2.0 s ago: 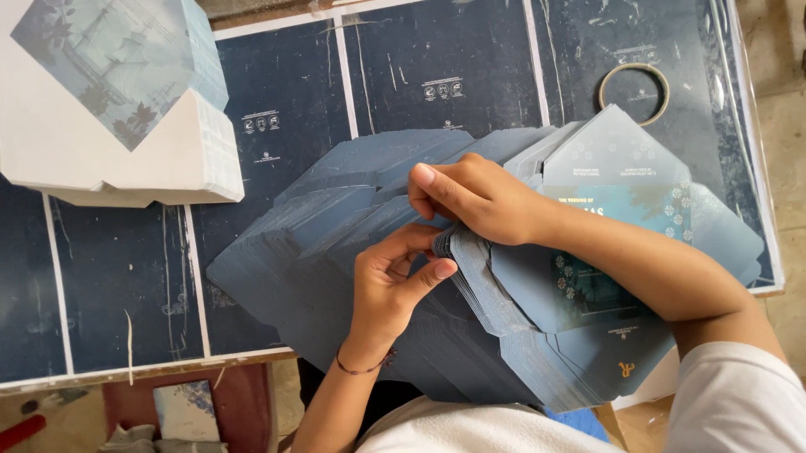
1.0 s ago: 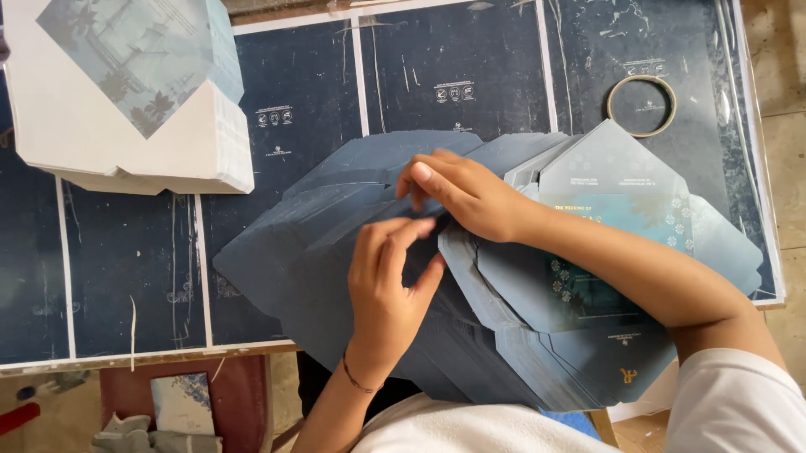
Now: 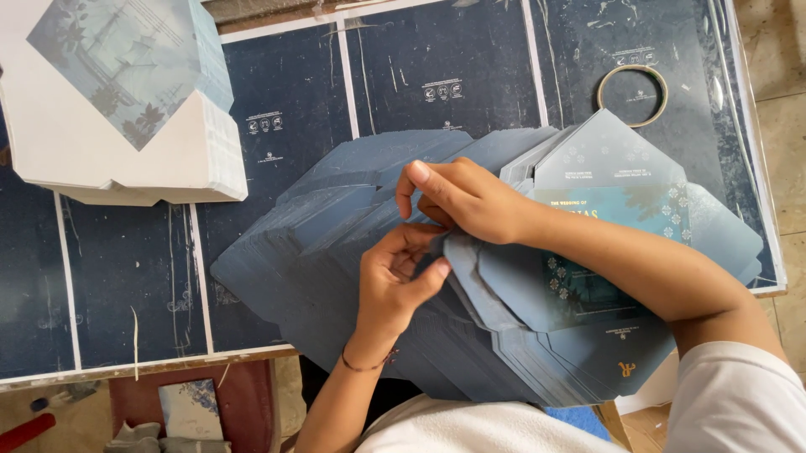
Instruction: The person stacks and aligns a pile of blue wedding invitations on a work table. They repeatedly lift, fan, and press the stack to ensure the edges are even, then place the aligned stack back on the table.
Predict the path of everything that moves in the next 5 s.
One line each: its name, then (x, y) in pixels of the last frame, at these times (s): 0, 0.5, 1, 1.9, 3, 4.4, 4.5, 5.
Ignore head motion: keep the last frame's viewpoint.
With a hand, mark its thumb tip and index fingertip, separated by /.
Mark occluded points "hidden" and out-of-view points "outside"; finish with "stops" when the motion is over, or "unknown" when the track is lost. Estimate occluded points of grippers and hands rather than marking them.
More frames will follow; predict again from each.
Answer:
thin batch of blue invitations: (598, 255) (604, 251) (607, 252) (601, 262) (311, 310) (90, 372) outside (124, 423)
left hand: (455, 260)/(444, 238) (465, 268)/(452, 241) (461, 261)/(455, 244) (426, 254)/(409, 214) (210, 367)/(147, 345) outside/(25, 446) outside unknown
right hand: (415, 165)/(404, 221) (420, 158)/(400, 198) (424, 158)/(403, 199) (402, 178)/(397, 180) (486, 277)/(519, 173) (179, 302)/(160, 266) (122, 414)/(39, 378) (403, 218)/(388, 164)

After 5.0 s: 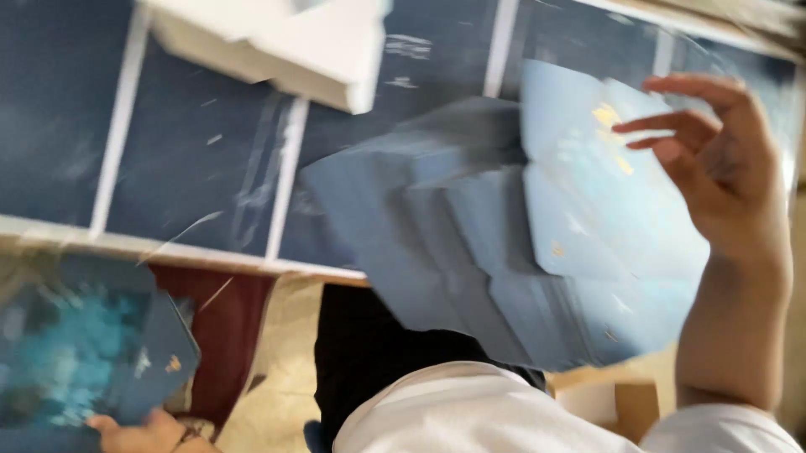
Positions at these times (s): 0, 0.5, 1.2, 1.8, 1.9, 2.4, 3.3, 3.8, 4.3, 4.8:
thick stack of blue invitations with white backs: (535, 226) (535, 226) (535, 226) (535, 226) (527, 206) (496, 192) (486, 200) (477, 208) (493, 193) (619, 77)
thin batch of blue invitations: (150, 275) (158, 291) stops
right hand: (655, 149)/(665, 94) (725, 190)/(725, 193) (678, 191)/(696, 161) (686, 201)/(729, 180) (683, 202)/(724, 194) (613, 189)/(632, 198) (597, 175)/(627, 196) (593, 176)/(619, 166) (621, 236)/(637, 163) (715, 229)/outside

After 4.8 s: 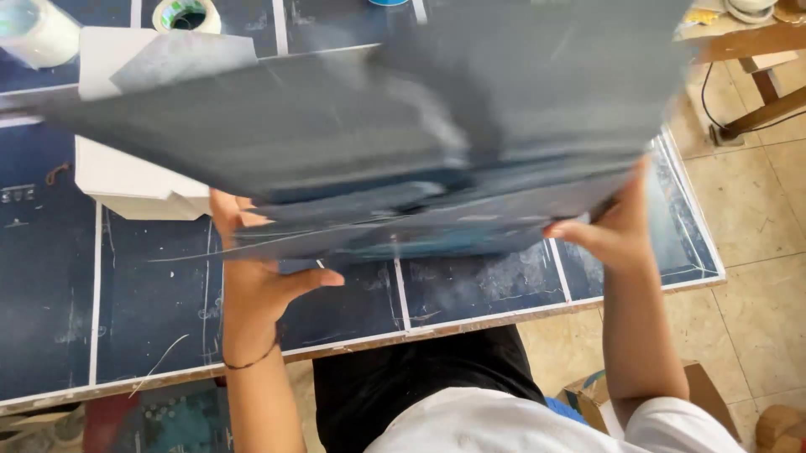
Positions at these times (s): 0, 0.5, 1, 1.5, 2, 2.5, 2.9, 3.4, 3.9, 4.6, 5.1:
thick stack of blue invitations with white backs: (422, 157) (391, 178) (404, 216) (424, 224) (423, 238) (430, 226) (441, 230) (437, 240) (389, 167) (120, 124) (102, 111)
left hand: (329, 270)/(229, 172) (339, 251)/(257, 181) (351, 274)/(240, 197) (347, 275)/(278, 223) (371, 309)/(356, 285) (365, 292)/(232, 200) (377, 263)/(257, 193) (359, 292)/(310, 222) (283, 214)/(231, 152) (36, 178)/(41, 182) (50, 192)/(8, 143)
right hand: (555, 233)/(611, 129) (514, 238)/(538, 147) (525, 259)/(561, 139) (298, 296)/(281, 190) (304, 317)/(329, 220) (620, 208)/(560, 136) (613, 234)/(558, 138) (584, 264)/(543, 135) (530, 197)/(516, 101) (214, 169)/(206, 173) (199, 217)/(197, 143)

